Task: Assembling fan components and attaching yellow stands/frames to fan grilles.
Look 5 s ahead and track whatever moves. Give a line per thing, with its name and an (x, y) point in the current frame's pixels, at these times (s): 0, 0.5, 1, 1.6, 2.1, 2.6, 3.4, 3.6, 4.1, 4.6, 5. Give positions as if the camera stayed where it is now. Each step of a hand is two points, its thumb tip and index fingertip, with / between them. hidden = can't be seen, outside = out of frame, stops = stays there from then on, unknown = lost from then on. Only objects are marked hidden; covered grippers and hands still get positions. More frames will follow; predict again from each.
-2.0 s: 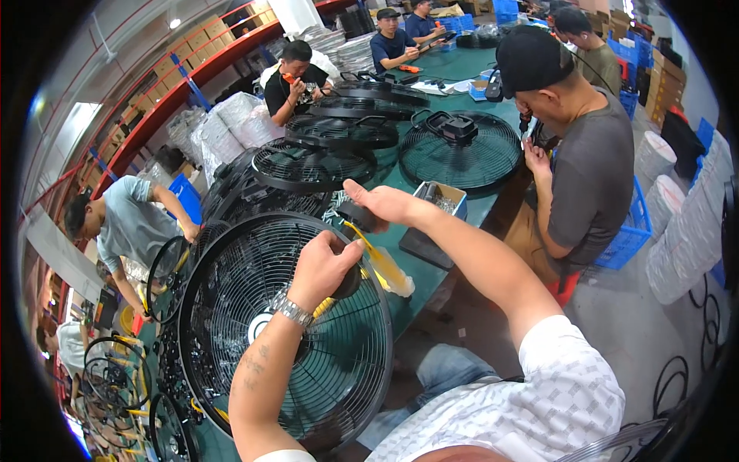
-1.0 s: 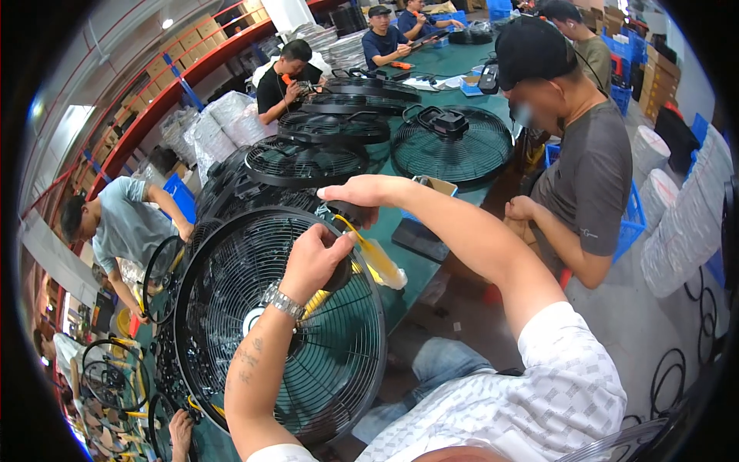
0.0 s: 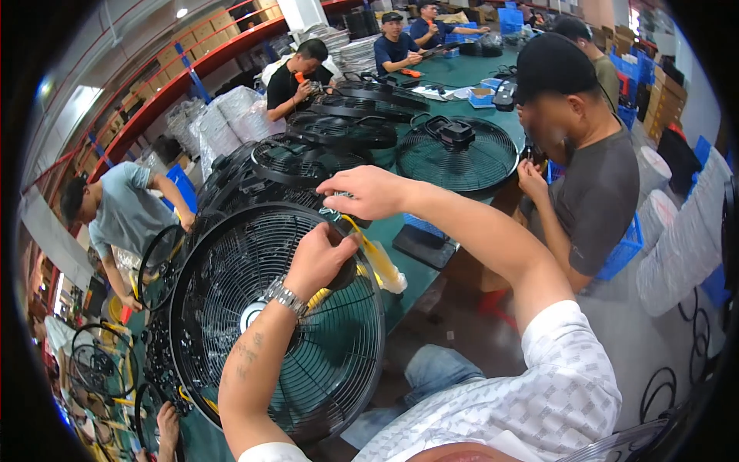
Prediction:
round black wire fan grille: (273, 321) (274, 326) (269, 339) (291, 322) (280, 318) (276, 320) (278, 320) (282, 321) (291, 317) (282, 320) (278, 323)
black plastic tightening knob: (342, 271) (264, 228) (143, 334) (178, 390) (183, 388) (178, 393) stops
left hand: (357, 235)/(337, 246) (269, 207)/(269, 219) (112, 315)/(127, 294) (164, 387)/(170, 375) (169, 384)/(170, 365) (157, 391)/(160, 372) (166, 399)/(165, 380) (165, 391)/(162, 376) (164, 393)/(166, 375) (167, 398)/(162, 380) (172, 409)/(171, 388)
right hand: (332, 201)/(333, 192) (282, 230)/(287, 198) (153, 329)/(126, 304) (200, 384)/(190, 379) (195, 393)/(188, 378) (196, 393)/(188, 380) (198, 394)/(190, 380) (200, 391)/(192, 379) (201, 382)/(189, 372) (199, 394)/(191, 380) (198, 393)/(191, 380)

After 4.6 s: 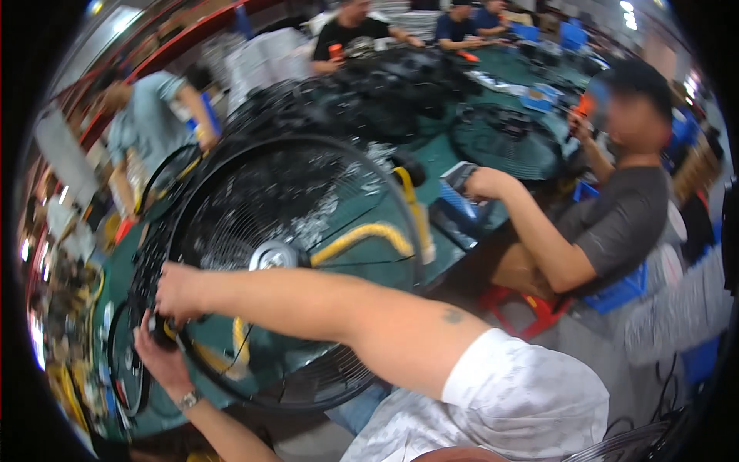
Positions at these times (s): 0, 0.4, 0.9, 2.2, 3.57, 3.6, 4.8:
left hand: (147, 329)/(146, 309) (150, 343)/(154, 319) (175, 342)/(180, 332) (151, 323)/(153, 308) (151, 300)/(150, 288) (150, 302)/(149, 288) (142, 303)/(146, 296)
right hand: (183, 330)/(177, 313) (183, 329)/(177, 314) (179, 330)/(174, 314) (326, 149)/(317, 131) (371, 154)/(372, 141) (374, 151)/(373, 128) (409, 146)/(397, 130)

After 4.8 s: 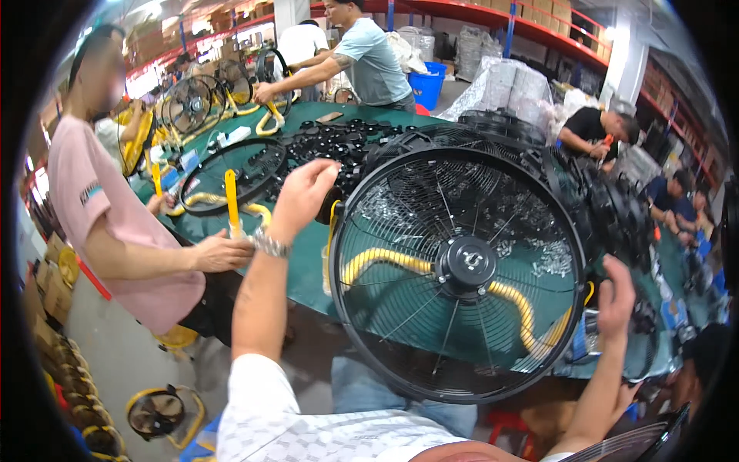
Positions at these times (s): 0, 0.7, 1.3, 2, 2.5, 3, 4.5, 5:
left hand: (334, 170)/(337, 169) (351, 178)/(340, 192) (341, 177)/(340, 191) (325, 189)/(336, 183) (327, 187)/(336, 184) (330, 185)/(339, 184) (335, 180)/(339, 186) (341, 185)/(344, 196)
right hand: (607, 280)/(609, 262) (596, 272)/(592, 268) (593, 268)/(587, 272) (578, 275)/(579, 278) (578, 265)/(582, 274) (587, 264)/(584, 280) (594, 258)/(585, 267) (587, 265)/(583, 276)

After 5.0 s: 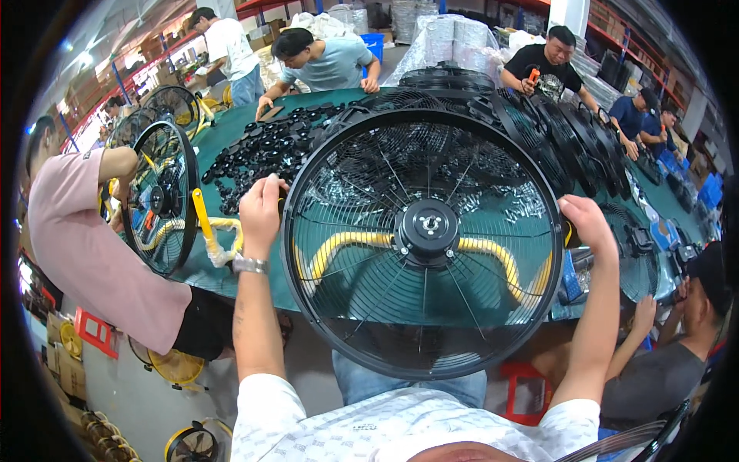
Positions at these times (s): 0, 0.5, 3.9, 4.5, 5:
left hand: (283, 181)/(290, 191) (268, 180)/(281, 180) (272, 183)/(276, 168) (273, 182)/(284, 178) (269, 189)/(280, 180)

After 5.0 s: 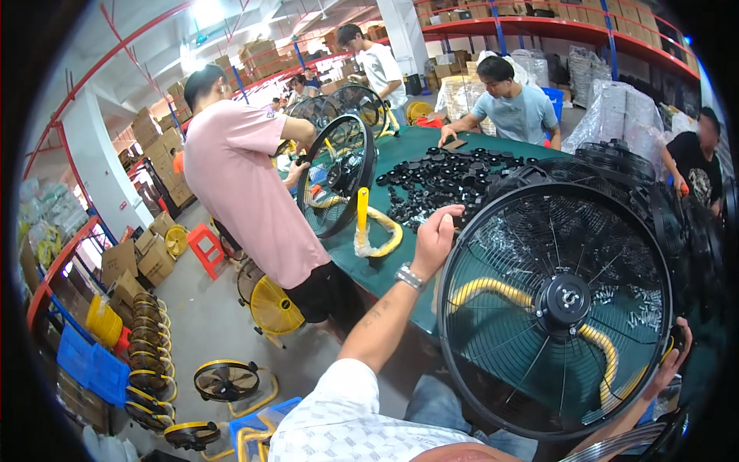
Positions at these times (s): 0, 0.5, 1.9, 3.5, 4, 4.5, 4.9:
left hand: (448, 215)/(459, 211) (451, 213)/(459, 215) (449, 199)/(454, 196) (468, 206)/(463, 222) (467, 206)/(463, 216) (456, 193)/(463, 207) (448, 207)/(456, 200)
right hand: (678, 352)/(685, 327) (684, 348)/(685, 323) (667, 317)/(664, 320) unknown

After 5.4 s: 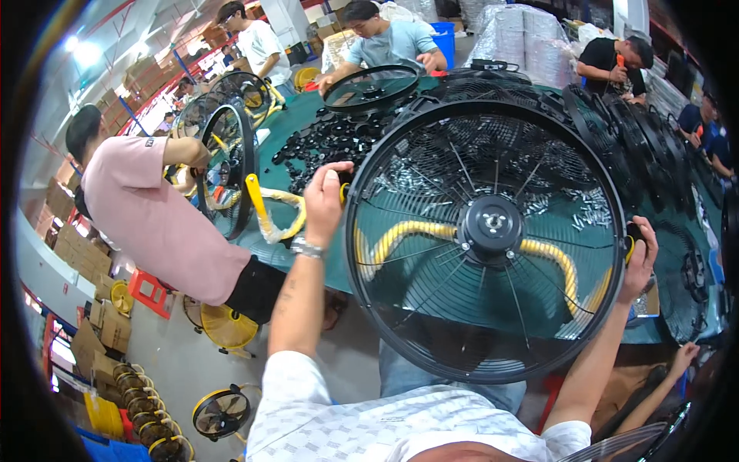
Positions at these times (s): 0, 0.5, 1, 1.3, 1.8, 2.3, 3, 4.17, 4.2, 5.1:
left hand: (331, 170)/(347, 167) (331, 177)/(344, 168) (335, 170)/(352, 170) (341, 154)/(351, 160) (333, 174)/(345, 165) (334, 177)/(345, 168) (331, 164)/(344, 166) (327, 160)/(339, 156) (330, 161)/(341, 157) (415, 303)/(423, 278)
right hand: (642, 245)/(642, 226) (645, 248)/(644, 227) (629, 216)/(625, 234) (640, 239)/(635, 223) (641, 241)/(640, 228) (632, 243)/(636, 232) (625, 244)/(634, 230) (621, 244)/(631, 229) (621, 244)/(631, 229) (636, 250)/(636, 239)

